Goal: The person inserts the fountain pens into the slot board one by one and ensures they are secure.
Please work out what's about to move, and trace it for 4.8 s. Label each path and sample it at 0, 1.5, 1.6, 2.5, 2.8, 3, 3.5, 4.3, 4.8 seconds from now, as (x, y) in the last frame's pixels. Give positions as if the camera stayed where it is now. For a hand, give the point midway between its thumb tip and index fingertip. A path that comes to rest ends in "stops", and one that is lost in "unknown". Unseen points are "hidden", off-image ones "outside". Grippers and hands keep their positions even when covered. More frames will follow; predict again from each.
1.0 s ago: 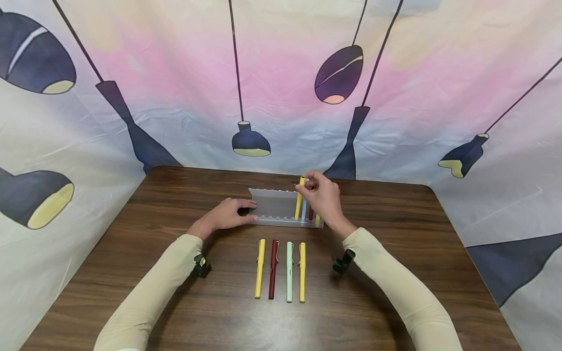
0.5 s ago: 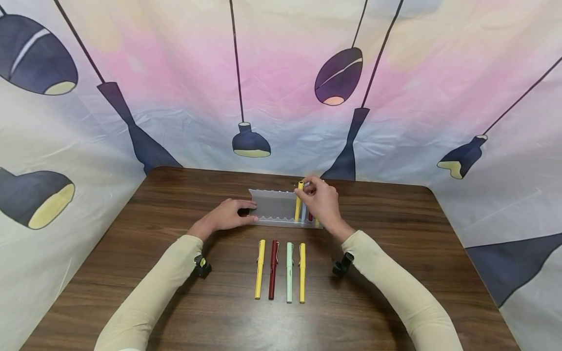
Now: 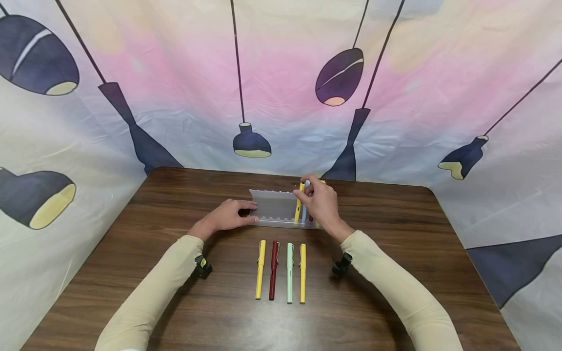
right hand: (290, 185) (297, 188) (298, 191) (300, 235) (298, 245) (296, 248) (291, 250) (294, 252) (296, 251)

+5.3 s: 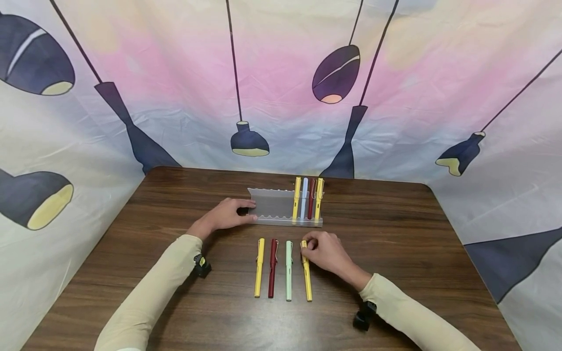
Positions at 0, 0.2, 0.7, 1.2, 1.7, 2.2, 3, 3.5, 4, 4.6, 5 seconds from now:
yellow fountain pen: (306, 270) (308, 268) (309, 263) (312, 243) (306, 216) (294, 202) (290, 195) stops
right hand: (296, 248) (297, 245) (298, 240) (301, 219) (298, 192) (287, 182) (283, 178) (282, 184) (282, 182) (283, 181) (289, 190)

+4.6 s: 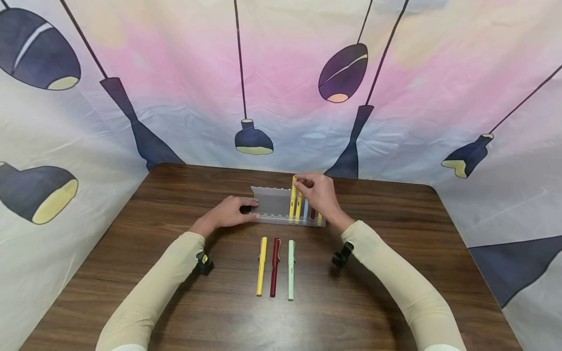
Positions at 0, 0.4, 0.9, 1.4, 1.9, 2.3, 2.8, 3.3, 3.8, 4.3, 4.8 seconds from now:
mint green fountain pen: (291, 269) (291, 269) (291, 269) (291, 269) (291, 269) (291, 270) (292, 269) (292, 270) (294, 268) (295, 260) (295, 245)
right hand: (287, 180) (293, 189) (293, 212) (288, 231) (283, 244) (281, 246) (280, 246) (281, 247) (283, 245) (284, 236) (283, 221)

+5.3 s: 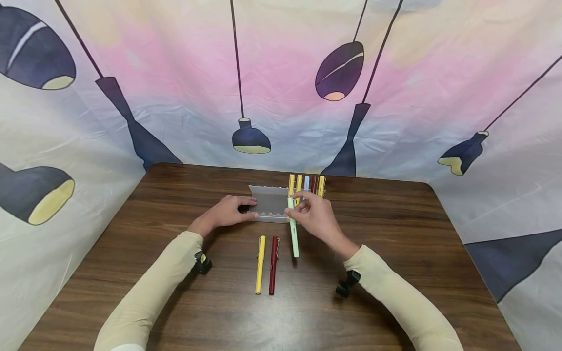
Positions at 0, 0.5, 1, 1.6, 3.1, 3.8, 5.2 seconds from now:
mint green fountain pen: (293, 227) (288, 210) (286, 197) stops
right hand: (281, 204) (280, 189) (279, 179) (277, 177) (276, 180) (277, 179) (275, 231)

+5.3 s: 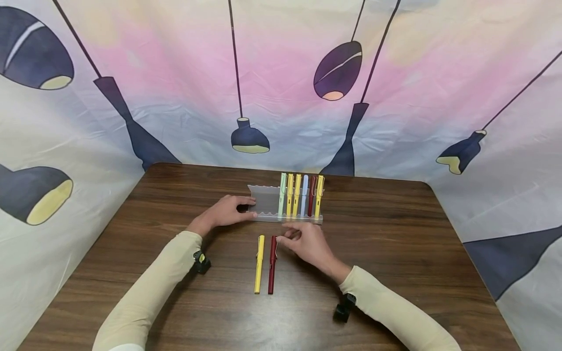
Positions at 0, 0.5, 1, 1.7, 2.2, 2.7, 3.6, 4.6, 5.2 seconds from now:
dark red fountain pen: (272, 264) (272, 264) (273, 265) (272, 266) (275, 266) (279, 261) (283, 229) (278, 198) (275, 192)
right hand: (272, 233) (266, 241) (264, 242) (262, 244) (264, 244) (267, 238) (272, 206) (269, 178) (267, 174)

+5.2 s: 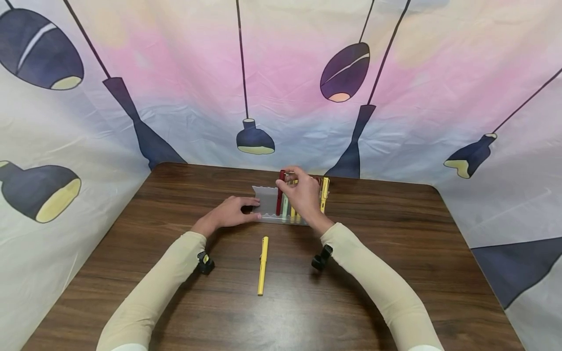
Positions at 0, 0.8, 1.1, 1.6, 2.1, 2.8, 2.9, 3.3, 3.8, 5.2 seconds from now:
right hand: (272, 176) (270, 183) (270, 182) (270, 182) (270, 181) (274, 185) (275, 188) (276, 204) (270, 227) (251, 242)

